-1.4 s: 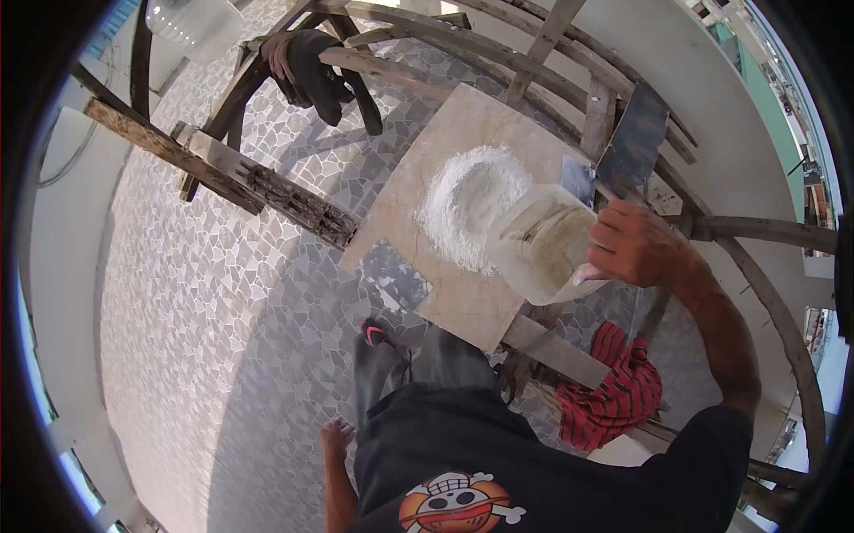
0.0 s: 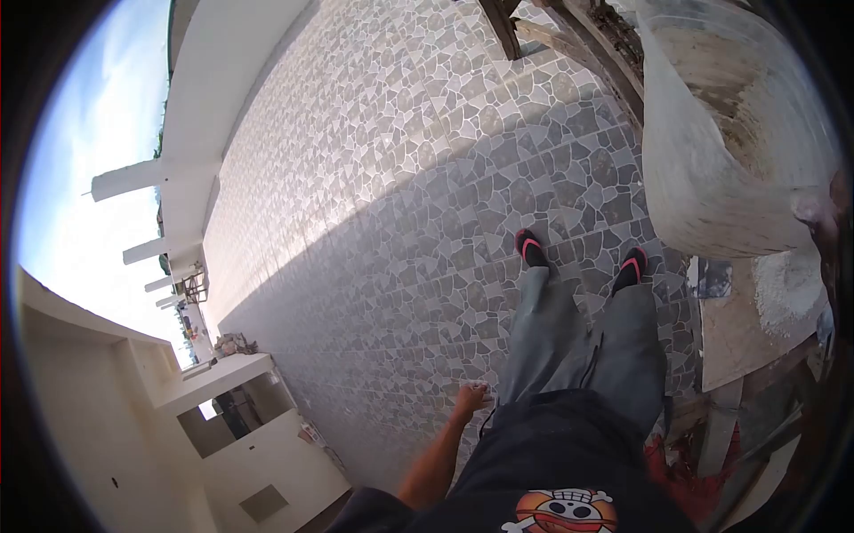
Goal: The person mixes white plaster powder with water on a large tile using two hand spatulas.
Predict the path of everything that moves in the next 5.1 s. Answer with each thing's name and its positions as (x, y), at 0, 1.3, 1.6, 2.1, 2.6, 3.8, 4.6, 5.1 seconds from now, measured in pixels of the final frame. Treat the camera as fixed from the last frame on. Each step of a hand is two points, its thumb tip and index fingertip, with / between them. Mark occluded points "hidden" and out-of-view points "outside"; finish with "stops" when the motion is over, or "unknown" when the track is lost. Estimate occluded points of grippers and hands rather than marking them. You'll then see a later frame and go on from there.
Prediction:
translucent plastic container: (734, 133) (230, 220) (216, 251) (223, 243) (215, 222) (201, 227) (207, 254) (189, 273)
left hand: (485, 383)/(489, 384) (323, 329)/(330, 327) (318, 325)/(323, 324) (258, 321)/(260, 320) (250, 292)/(252, 292) (225, 283)/(226, 282) (210, 297)/(211, 297) (212, 296)/(214, 296)
right hand: (806, 225)/(820, 244) (234, 216)/(233, 215) (218, 245)/(217, 246) (222, 241)/(221, 236) (213, 219)/(214, 216) (202, 231)/(202, 225) (206, 253)/(208, 250) (189, 272)/(189, 271)

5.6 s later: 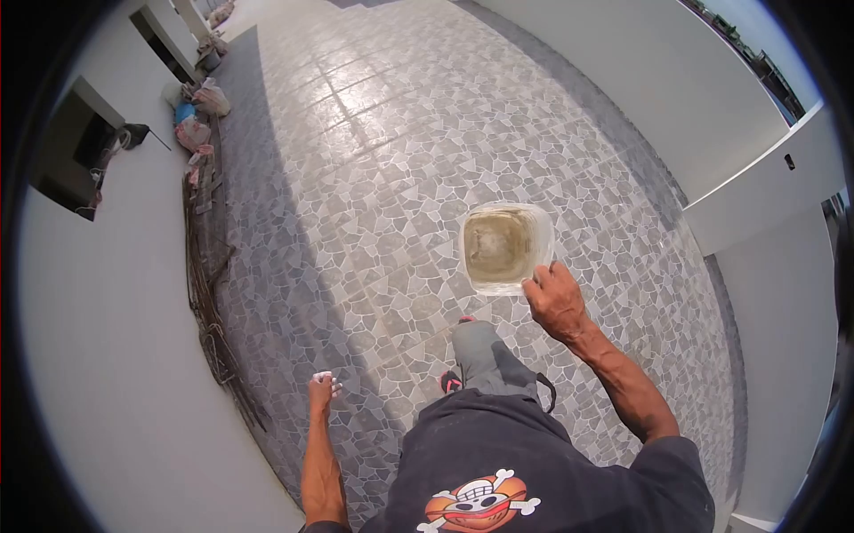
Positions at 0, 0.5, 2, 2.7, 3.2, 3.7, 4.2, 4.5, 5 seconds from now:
translucent plastic container: (507, 248) (374, 55) hidden (317, 14) outside (285, 5) (269, 2) outside (250, 1)
left hand: (328, 375)/(329, 373) (325, 289)/(328, 292) unknown
right hand: (536, 293)/(538, 293) (391, 68)/(394, 65) unknown

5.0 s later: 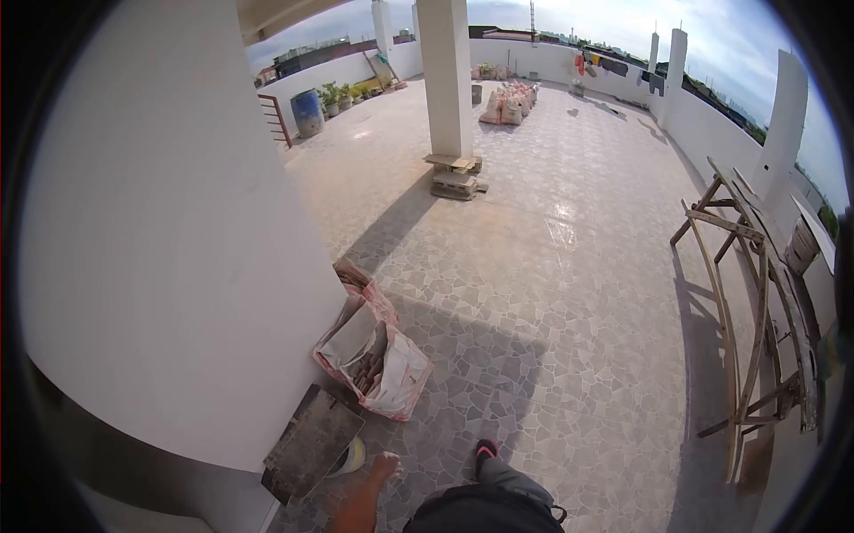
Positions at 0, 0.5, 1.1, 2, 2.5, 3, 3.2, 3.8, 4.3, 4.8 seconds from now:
translucent plastic container: (585, 463) (571, 301) (495, 215) (431, 151) (412, 143) (384, 115) (385, 120) (370, 106) (350, 94) (345, 90)
left hand: (398, 459)/(399, 459) (409, 397)/(412, 403) (386, 218)/(388, 222) (350, 175)/(350, 180) (342, 156)/(343, 161) (336, 143)/(337, 147) (327, 132)/(327, 135) (331, 124)/(332, 126) (321, 119)/(321, 122) (313, 113)/(313, 115)
right hand: (570, 528)/outside (573, 308)/(580, 316) (519, 281)/(525, 287) (432, 151)/(436, 154) (410, 142)/(415, 144) (383, 115)/(386, 116) (384, 119)/(387, 120) (371, 104)/(374, 105) (351, 92)/(354, 93) (347, 88)/(348, 89)

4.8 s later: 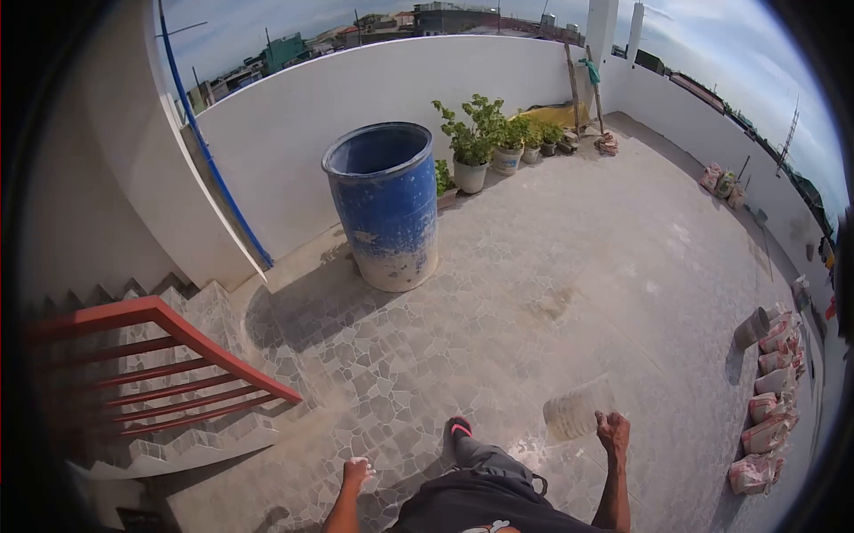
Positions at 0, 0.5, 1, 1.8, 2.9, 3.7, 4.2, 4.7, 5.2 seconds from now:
translucent plastic container: (579, 410) (438, 157) (373, 122) (397, 186) (362, 165) (351, 178) (354, 418) outside hidden
left hand: (365, 464)/(367, 462) (383, 424)/(386, 427) (297, 268)/(299, 273) (454, 282)/(456, 293) (461, 322)/(463, 328) (515, 385)/(515, 386) (563, 485)/(562, 483) (603, 473)/(601, 473) outside
right hand: (599, 414)/(603, 426) (457, 155)/(469, 160) (381, 127)/(383, 122) (394, 191)/(393, 195) (366, 156)/(368, 154) (342, 159)/(348, 153) (350, 396)/(348, 394) outside unknown

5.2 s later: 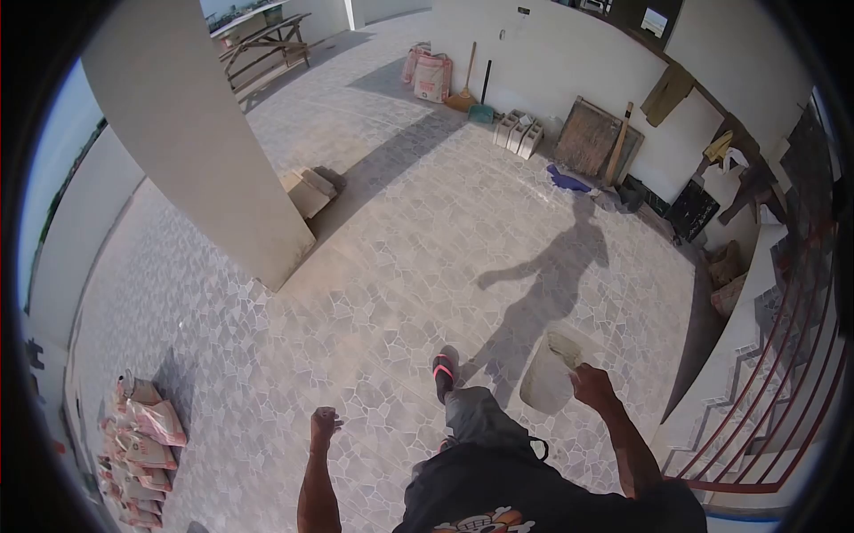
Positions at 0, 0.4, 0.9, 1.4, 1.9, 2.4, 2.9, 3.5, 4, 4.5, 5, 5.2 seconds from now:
translucent plastic container: (555, 368) (488, 242) (406, 91) (348, 57) (314, 30) (331, 4) outside outside outside outside outside outside
left hand: (333, 412)/(334, 411) (326, 278)/(329, 284) (388, 129)/(402, 148) (337, 75)/(350, 73) (313, 41)/(317, 39) unknown
right hand: (570, 377)/(575, 375) (499, 249)/(505, 251) (408, 97)/(412, 96) (351, 51)/(353, 49) (332, 26)/(331, 25) (341, 6)/(341, 5) outside outside outside outside outside outside

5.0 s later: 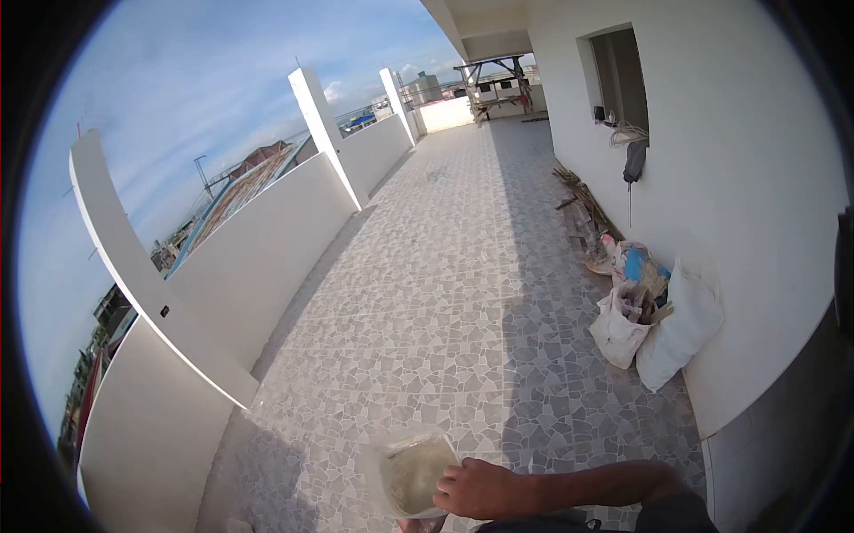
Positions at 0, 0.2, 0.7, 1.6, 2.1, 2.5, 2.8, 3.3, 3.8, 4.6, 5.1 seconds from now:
translucent plastic container: (412, 474) (415, 367) (434, 224) (452, 153) (459, 132) (465, 125) (467, 123) (474, 116) (476, 113) (481, 105) (483, 102)
right hand: (459, 501)/(454, 496) (455, 388)/(450, 383) (455, 232)/(451, 230) (464, 156)/(462, 156) (467, 133)/(466, 133) (473, 122)/(472, 121) (474, 119)/(473, 118) (479, 113)/(479, 113) (482, 110)/(482, 109) (484, 104)/(484, 103) (486, 101)/(486, 101)

